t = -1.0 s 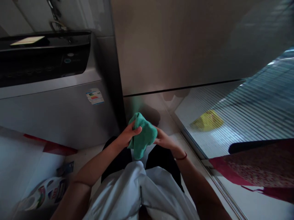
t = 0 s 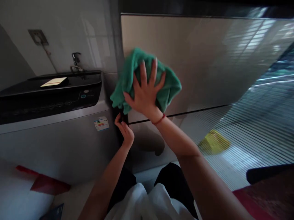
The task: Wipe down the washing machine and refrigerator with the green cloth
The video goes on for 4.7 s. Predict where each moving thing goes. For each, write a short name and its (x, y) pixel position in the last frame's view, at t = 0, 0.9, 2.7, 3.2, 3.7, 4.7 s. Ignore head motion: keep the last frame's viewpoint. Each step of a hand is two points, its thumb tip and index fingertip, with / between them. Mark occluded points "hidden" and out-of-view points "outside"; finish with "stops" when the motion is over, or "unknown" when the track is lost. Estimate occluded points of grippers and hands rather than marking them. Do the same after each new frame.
green cleaning cloth: (146, 79) (240, 56) (189, 117) (192, 117) (259, 35) hidden
left hand: (119, 122)/(120, 116) (118, 125)/(115, 119) (103, 126)/(96, 123) (108, 126)/(100, 121) (119, 123)/(118, 119) (118, 123)/(118, 119)
right hand: (121, 92)/(125, 72) (195, 59)/(212, 43) (162, 119)/(163, 111) (176, 120)/(175, 117) (227, 37)/(239, 24) unknown

